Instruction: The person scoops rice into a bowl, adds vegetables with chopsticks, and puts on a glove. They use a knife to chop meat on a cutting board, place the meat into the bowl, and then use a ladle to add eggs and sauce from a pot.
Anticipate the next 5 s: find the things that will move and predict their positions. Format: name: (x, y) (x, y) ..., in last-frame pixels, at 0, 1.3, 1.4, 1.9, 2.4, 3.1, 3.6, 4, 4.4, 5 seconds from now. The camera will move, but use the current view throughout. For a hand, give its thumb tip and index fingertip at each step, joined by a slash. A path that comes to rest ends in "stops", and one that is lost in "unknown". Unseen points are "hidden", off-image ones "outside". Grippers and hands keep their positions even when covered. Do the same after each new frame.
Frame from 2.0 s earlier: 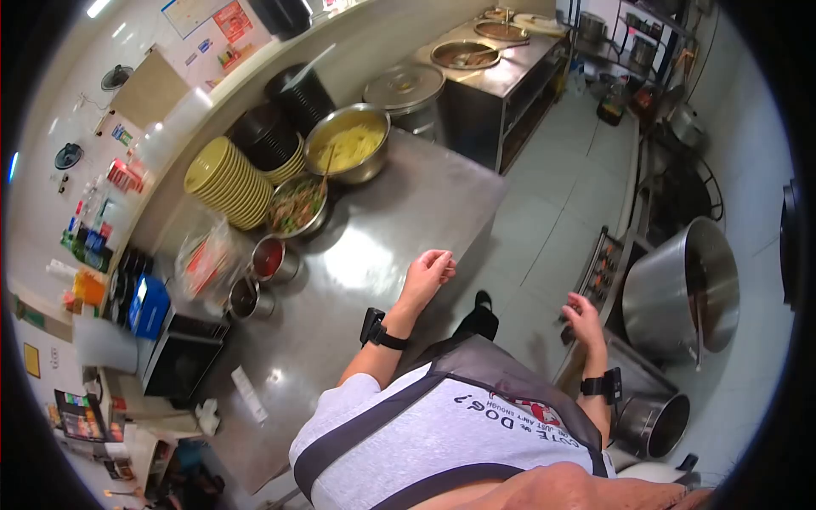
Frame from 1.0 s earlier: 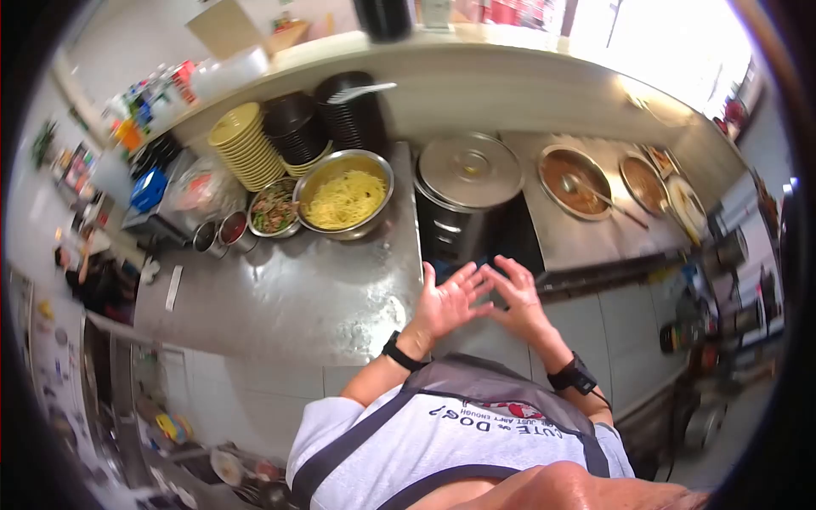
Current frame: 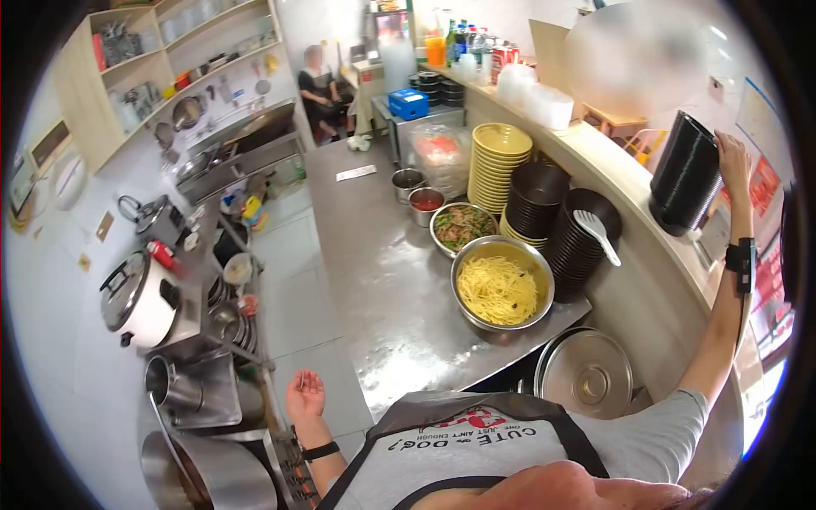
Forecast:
black plastic takeaway bowl: (696, 133) (432, 329) (420, 334) (404, 337) (431, 335) (445, 347) (392, 344) (381, 351) (401, 344) (495, 364)
round steel pot lid: (587, 376) (587, 376) (587, 376) (587, 386) (634, 358) (634, 339) (624, 333) stops
white slotted rice paddle: (595, 233) (595, 233) (595, 233) (595, 233) (595, 233) (595, 233) (595, 233) (592, 226) (641, 321) (576, 377)
left hand: (294, 374)/(297, 370) (409, 328)/(429, 325) (401, 337)/(416, 334) (384, 336)/(395, 334) (414, 333)/(422, 332) (427, 347)/(438, 346) (377, 348)/(387, 344) (363, 354)/(374, 349) (381, 343)/(398, 345) (476, 347)/(488, 357)
right hand: (719, 136)/(720, 130) (467, 362)/(459, 344) (483, 354)/(479, 330) (582, 388)/(595, 369) (641, 355)/(637, 351) (645, 345)/(645, 340) (647, 271)/(643, 275) (595, 237)/(591, 248) (621, 334)/(617, 326) (596, 408)/(594, 411)

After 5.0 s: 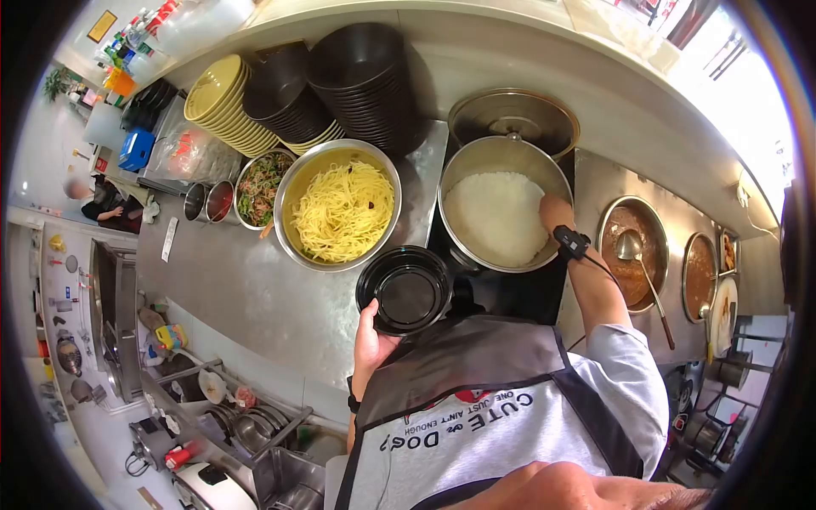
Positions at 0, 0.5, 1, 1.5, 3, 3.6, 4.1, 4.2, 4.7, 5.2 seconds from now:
black plastic takeaway bowl: (404, 291) (403, 296) (404, 292) (486, 237) (351, 298) (430, 259) (515, 210) (517, 203) (492, 200) (489, 193)
white slotted rice paddle: (498, 209) (489, 239) (473, 223) (520, 188) (482, 234) (489, 198) (531, 206) (535, 203) (521, 202) (532, 179)
left hand: (370, 300)/(392, 289) (374, 308)/(392, 299) (371, 308)/(386, 298) (464, 223)/(476, 225) (341, 349)/(346, 317) (401, 279)/(408, 257) (498, 217)/(497, 205) (502, 213)/(499, 198) (483, 214)/(488, 199) (479, 226)/(465, 184)
right hand: (545, 206)/(546, 208) (504, 242)/(509, 242) (477, 228)/(478, 233) (540, 211)/(536, 210) (474, 231)/(481, 235) (507, 212)/(511, 219) (564, 225)/(565, 218) (564, 228)/(564, 221) (545, 223)/(545, 229) (550, 204)/(550, 212)

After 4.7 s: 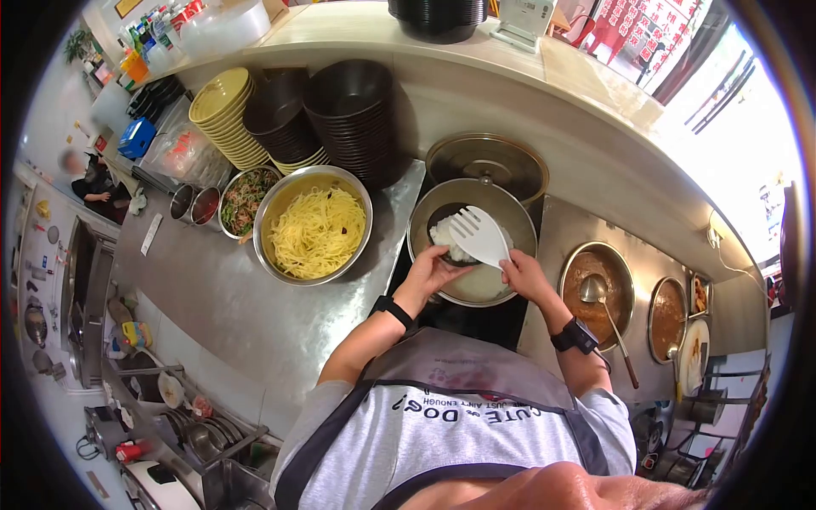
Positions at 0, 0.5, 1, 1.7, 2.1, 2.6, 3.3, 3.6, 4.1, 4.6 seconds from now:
black plastic takeaway bowl: (456, 236) (454, 229) (440, 219) (449, 239) (442, 249) (369, 244) (414, 236) (443, 231) (435, 231) (415, 239)
white slotted rice paddle: (483, 238) (496, 218) (484, 251) (480, 247) (489, 210) (491, 212) (495, 215) (484, 211) (484, 231) (453, 240)
left hand: (447, 247)/(453, 235) (441, 258)/(433, 218) (434, 253)/(419, 214) (431, 256)/(448, 239) (411, 269)/(433, 253) (339, 292)/(353, 248) (393, 261)/(402, 237) (423, 253)/(430, 229) (416, 265)/(414, 224) (400, 272)/(398, 231)
right hand: (505, 259)/(505, 265) (511, 242)/(510, 250) (494, 265)/(488, 275) (502, 264)/(505, 273) (499, 225)/(500, 236) (470, 269)/(471, 270) (513, 239)/(515, 243) (516, 234)/(514, 223) (500, 255)/(495, 263) (472, 262)/(465, 271)

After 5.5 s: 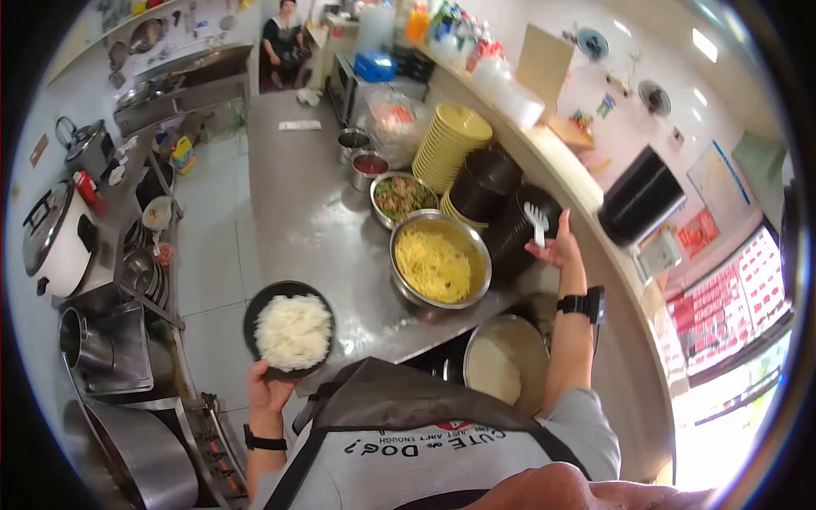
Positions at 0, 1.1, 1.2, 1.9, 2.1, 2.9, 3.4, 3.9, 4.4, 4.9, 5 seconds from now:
black plastic takeaway bowl: (289, 329) (261, 304) (238, 303) (196, 290) (224, 251) (322, 213) (340, 199) (340, 192) stops
round steel pot lid: (535, 319) (515, 361) (512, 364) stops
pair of wooden chopsticks: (406, 218) (406, 218) (406, 218) (406, 218) (410, 213) (408, 194) (407, 206) (400, 200) (393, 200) (396, 215) (398, 216)
left hand: (268, 362)/(287, 335) (225, 333)/(246, 310) (200, 329)/(224, 307) (161, 302)/(190, 292) (191, 261)/(218, 257) (301, 207)/(315, 210) (323, 186)/(339, 196) (324, 179)/(340, 192) stops
right hand: (568, 211)/(544, 226) (489, 400)/(502, 378) (480, 404)/(495, 382) (403, 257)/(434, 246) (406, 212)/(423, 210) (423, 195)/(424, 200) (416, 208)/(417, 214) (413, 204)/(413, 209) (403, 201)/(404, 207) (410, 223)/(405, 223) (411, 226)/(405, 225)

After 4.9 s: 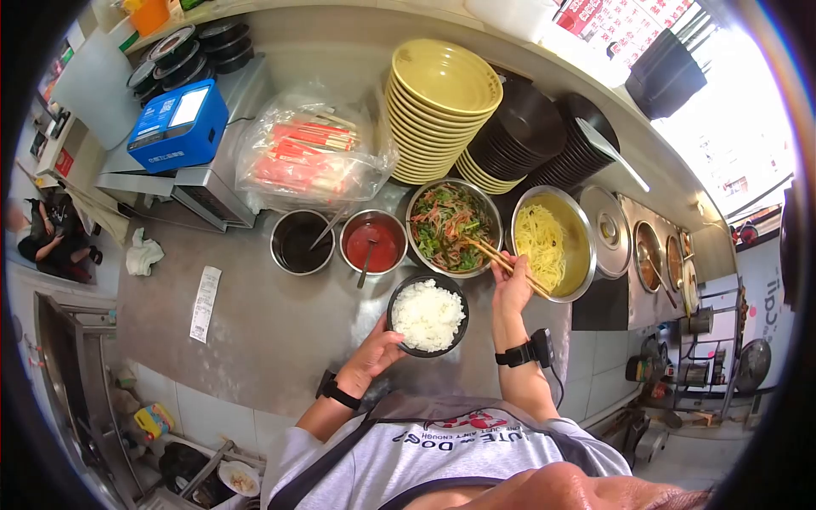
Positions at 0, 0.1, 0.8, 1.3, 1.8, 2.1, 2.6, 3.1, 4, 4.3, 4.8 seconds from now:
black plastic takeaway bowl: (427, 315) (428, 314) (453, 292) (460, 285) (472, 291) (481, 299) (496, 298) (497, 290) (509, 282) (538, 285) (554, 282)
pair of wooden chopsticks: (506, 265) (507, 263) (548, 258) (550, 269) (572, 284) (556, 285) (566, 312) (598, 281) (572, 270) (595, 274) (592, 293)
left hand: (401, 337)/(405, 307) (403, 337)/(407, 307) (427, 313)/(430, 283) (434, 311)/(437, 267) (440, 321)/(456, 280) (446, 330)/(464, 292) (466, 330)/(479, 301) (472, 316)/(481, 293) (482, 308)/(488, 279) (517, 302)/(519, 280) (542, 304)/(534, 265)
right hand: (525, 256)/(512, 257) (528, 257)/(514, 258) (575, 258)/(560, 260) (570, 254)/(558, 256) (605, 271)/(593, 272) (593, 279)/(578, 281) (598, 312)/(584, 309) (615, 275)/(604, 272) (593, 263)/(580, 267) (617, 273)/(605, 275) (624, 286)/(611, 293)

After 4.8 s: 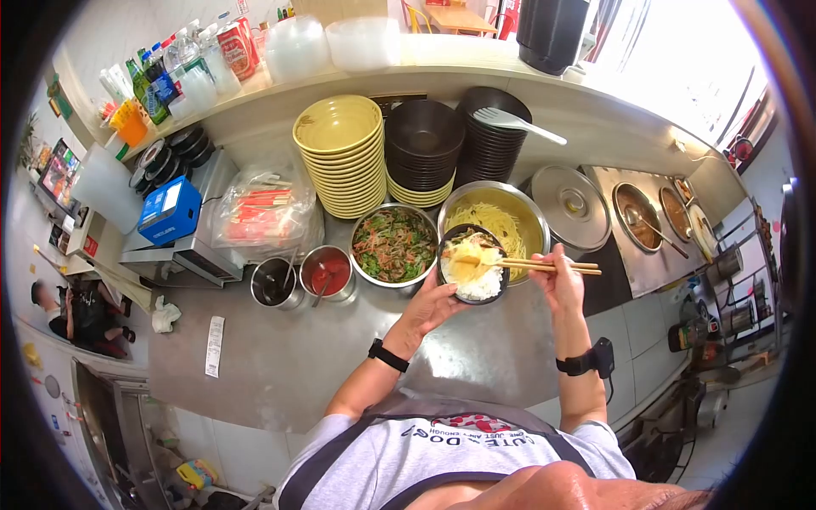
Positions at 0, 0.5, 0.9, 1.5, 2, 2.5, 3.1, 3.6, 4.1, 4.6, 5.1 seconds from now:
black plastic takeaway bowl: (473, 264) (466, 269) (437, 289) (342, 341) (342, 345) (412, 365) (701, 380) (728, 339) (717, 277) (699, 258) (702, 249)
pair of wooden chopsticks: (533, 265) (551, 252) (507, 268) (428, 272) (414, 283) (407, 284) hidden hidden hidden hidden hidden
left hand: (458, 286)/(454, 255) (442, 292)/(448, 264) (417, 313)/(424, 279) (338, 369)/(350, 346) (343, 374)/(352, 355) (375, 384)/(390, 373) (658, 388)/(660, 370) (702, 346)/(701, 339) (701, 290)/(699, 282) (690, 268)/(685, 263) (721, 269)/(715, 269)
right hand: (562, 246)/(548, 258) (576, 232)/(563, 240) (535, 247)/(520, 255) (414, 263)/(414, 266) (414, 302)/(405, 267) (523, 365)/(525, 354) (704, 390)/(701, 367) (721, 388)/(717, 378) (716, 403)/(711, 402) (741, 348)/(737, 347) (728, 283)/(725, 283)

